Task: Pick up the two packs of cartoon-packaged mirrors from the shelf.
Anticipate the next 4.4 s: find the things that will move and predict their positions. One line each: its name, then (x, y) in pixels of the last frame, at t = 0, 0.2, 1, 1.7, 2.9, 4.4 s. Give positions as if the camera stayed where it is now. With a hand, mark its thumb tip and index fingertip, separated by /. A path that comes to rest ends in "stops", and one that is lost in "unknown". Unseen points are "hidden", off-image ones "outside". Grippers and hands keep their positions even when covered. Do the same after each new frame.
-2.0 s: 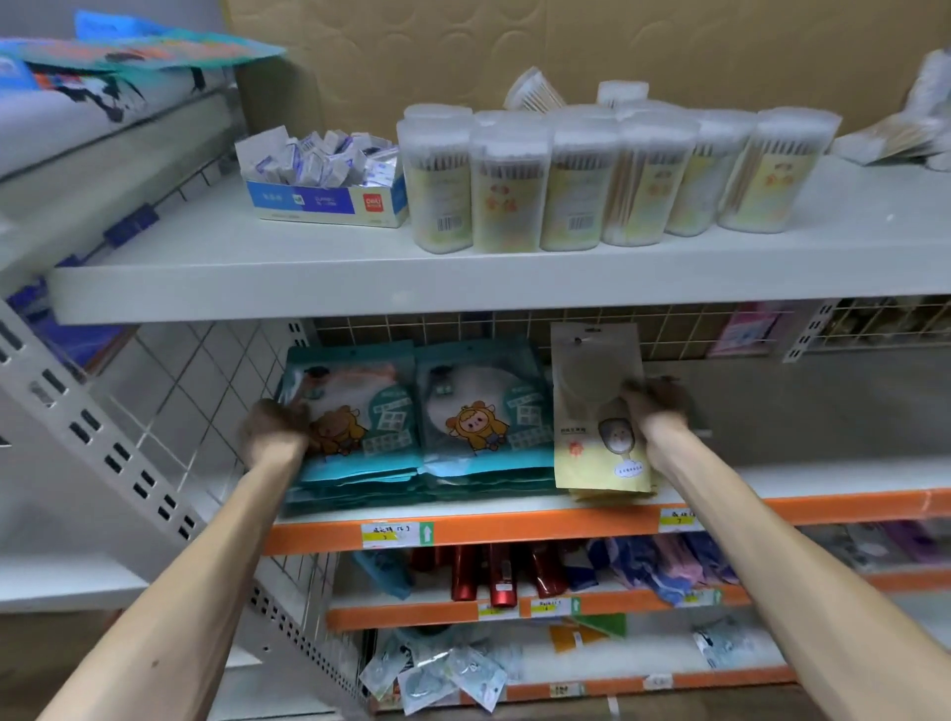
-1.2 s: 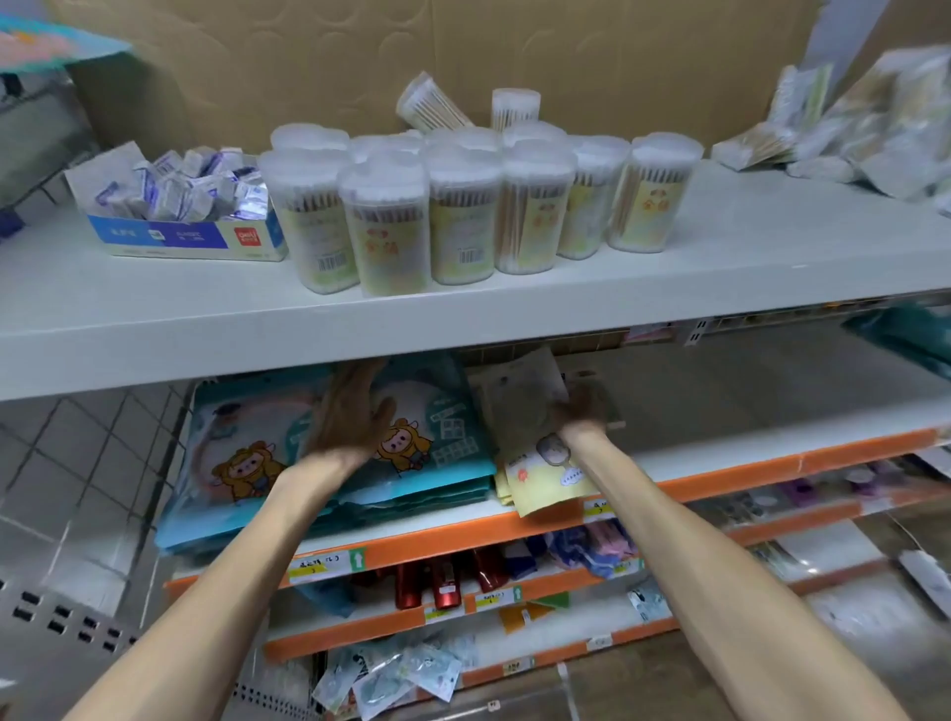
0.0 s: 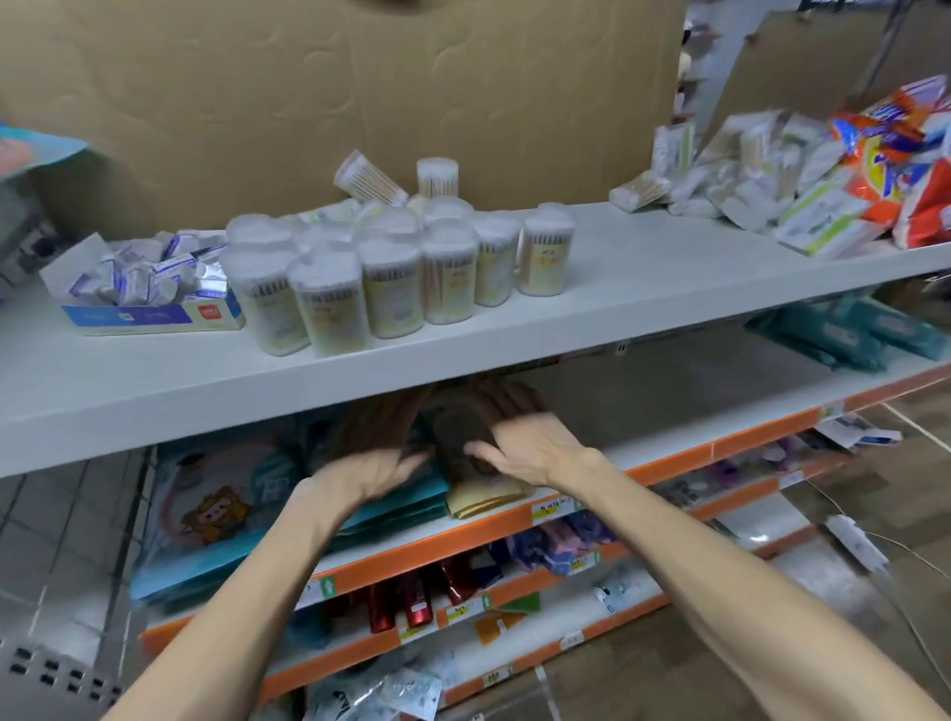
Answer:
teal cartoon mirror pack, yellow rim: (820, 333) (820, 333) (820, 333) (820, 333) (820, 333) (861, 337)
left hand: (433, 449)/(418, 383) (504, 450)/(488, 391) outside outside (840, 334)/(827, 306) (826, 343)/(792, 349)
right hand: (468, 440)/(474, 387) (547, 451)/(553, 408) outside outside (887, 336)/(876, 308) (920, 328)/(919, 331)

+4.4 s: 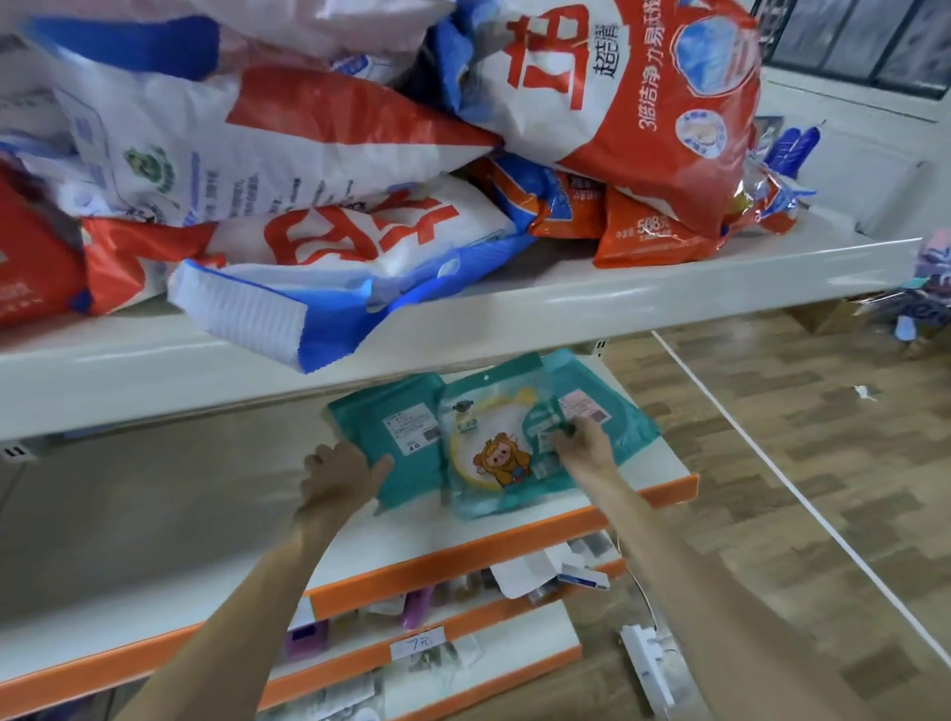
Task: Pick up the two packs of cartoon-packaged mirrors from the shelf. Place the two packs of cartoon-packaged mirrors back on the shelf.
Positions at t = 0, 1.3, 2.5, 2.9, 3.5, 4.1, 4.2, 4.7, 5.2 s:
teal cartoon mirror pack, yellow rim: (502, 437) (490, 457) (489, 472) (436, 450) outside outside outside outside outside
teal cartoon mirror pack, white rim: (392, 436) (367, 407) (354, 503) (214, 521) outside hidden hidden hidden hidden
left hand: (386, 457)/(346, 460) (347, 451)/(346, 400) (313, 471)/(303, 492) (137, 517)/(130, 546) outside unknown
right hand: (562, 437)/(554, 445) (533, 452)/(538, 435) (504, 477)/(538, 458) (474, 413)/(476, 420) (54, 651)/(50, 668) outside outside outside outside

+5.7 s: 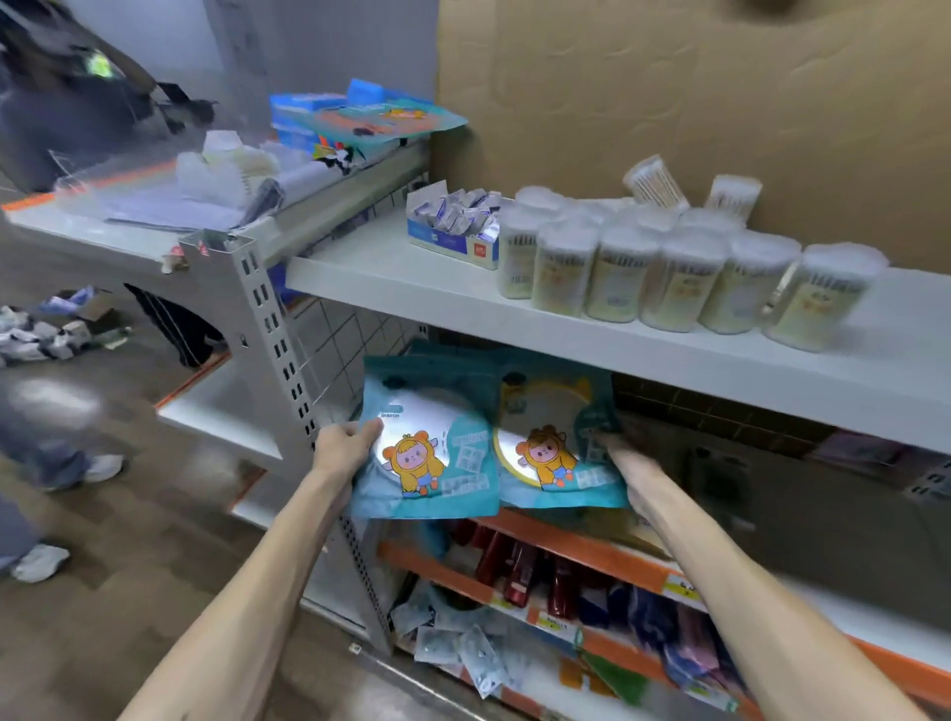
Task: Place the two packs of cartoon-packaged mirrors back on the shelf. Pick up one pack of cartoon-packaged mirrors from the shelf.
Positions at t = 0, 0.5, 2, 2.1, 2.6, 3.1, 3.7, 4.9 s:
teal cartoon mirror pack, yellow rim: (556, 434) (603, 435) (542, 417) (538, 418) (528, 415) (528, 415) hidden hidden
teal cartoon mirror pack, white rim: (428, 437) (439, 397) (438, 394) (436, 393) (419, 390) (419, 390) hidden hidden
left hand: (381, 424)/(371, 445) (395, 373)/(387, 379) (398, 377)/(385, 379) (407, 381)/(397, 366) (462, 434)/(464, 370) (567, 670)/(592, 564) outside outside
right hand: (593, 434)/(592, 442) (643, 434)/(645, 430) (581, 418)/(596, 425) (576, 423)/(596, 416) (514, 434)/(560, 383) (625, 704)/(699, 625) outside outside

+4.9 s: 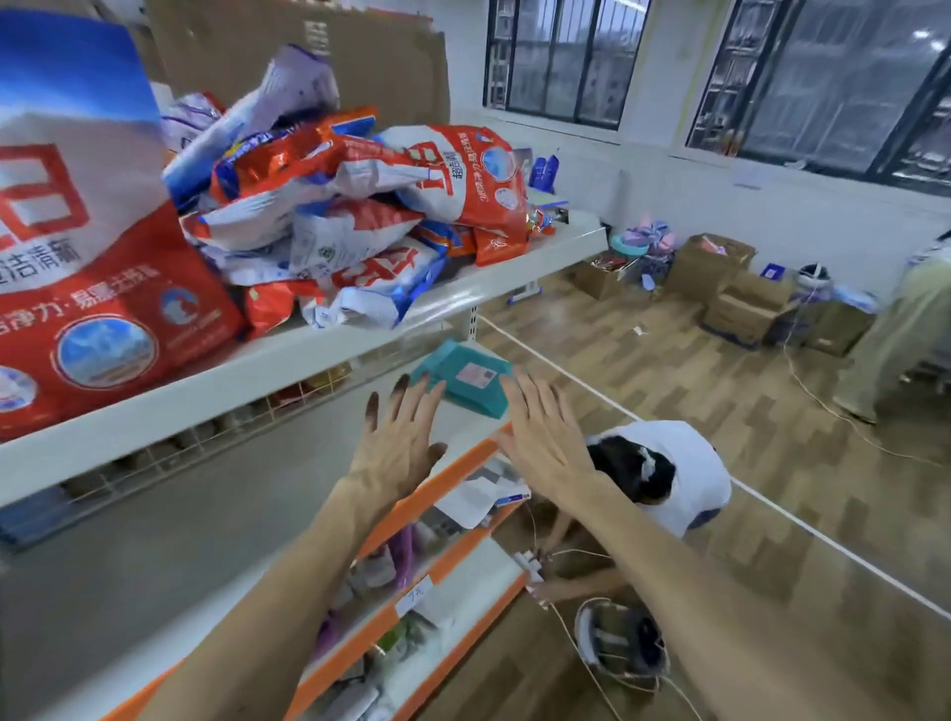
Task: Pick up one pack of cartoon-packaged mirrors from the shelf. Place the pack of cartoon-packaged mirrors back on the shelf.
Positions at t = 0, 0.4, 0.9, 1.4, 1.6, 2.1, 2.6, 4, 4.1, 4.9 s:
teal cartoon mirror pack, orange rim: (468, 376) (468, 376) (468, 376) (468, 376) (468, 376) (473, 376) (440, 376) (409, 415) (399, 412) outside
left hand: (444, 439)/(436, 376) (432, 405)/(419, 349) (404, 428)/(374, 380) (408, 450)/(382, 422) (396, 450)/(369, 428) (380, 445)/(350, 422) (367, 441)/(336, 421) (294, 498)/(251, 475) (285, 499)/(235, 471) unknown
right hand: (495, 436)/(512, 381) (485, 398)/(492, 352) (472, 410)/(467, 363) (468, 408)/(471, 371) (464, 409)/(471, 373) (476, 396)/(469, 397) (448, 349)/(458, 356) (429, 391)/(432, 392) (422, 383)/(423, 386) outside

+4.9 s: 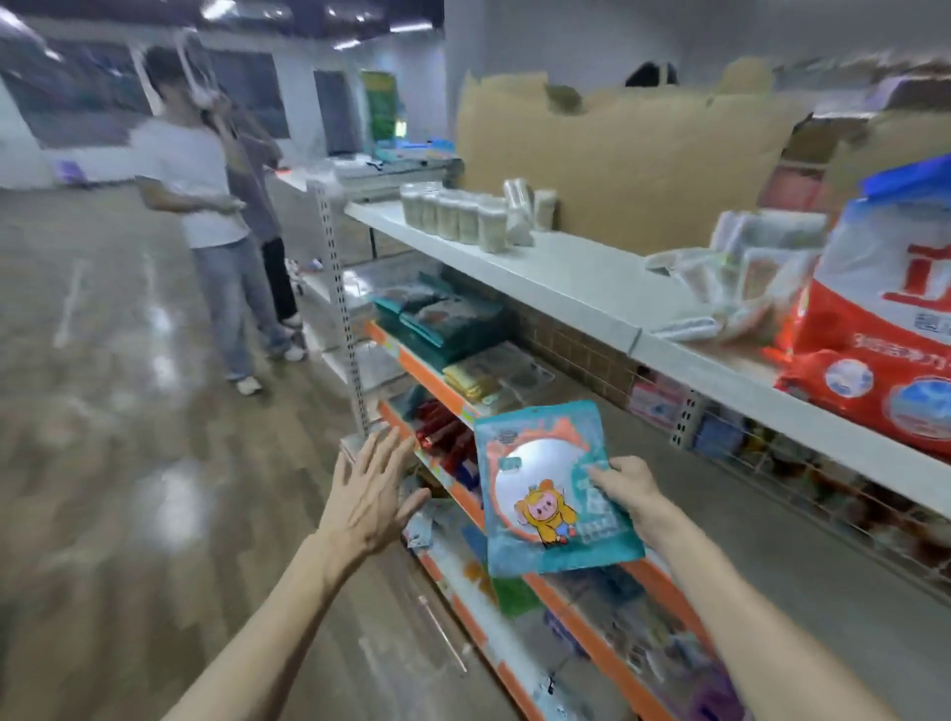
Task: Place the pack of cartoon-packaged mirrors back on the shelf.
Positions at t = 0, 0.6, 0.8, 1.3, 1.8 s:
teal cartoon mirror pack, orange rim: (554, 488) (409, 384) (397, 354) (386, 319) (441, 328)
left hand: (428, 488)/(409, 440) (305, 395)/(292, 360) (306, 355)/(296, 326) (327, 306)/(328, 285) (379, 294)/(388, 278)
right hand: (590, 477)/(590, 488) (436, 375)/(434, 379) (418, 347)/(418, 349) (407, 314)/(403, 315) (446, 320)/(455, 326)

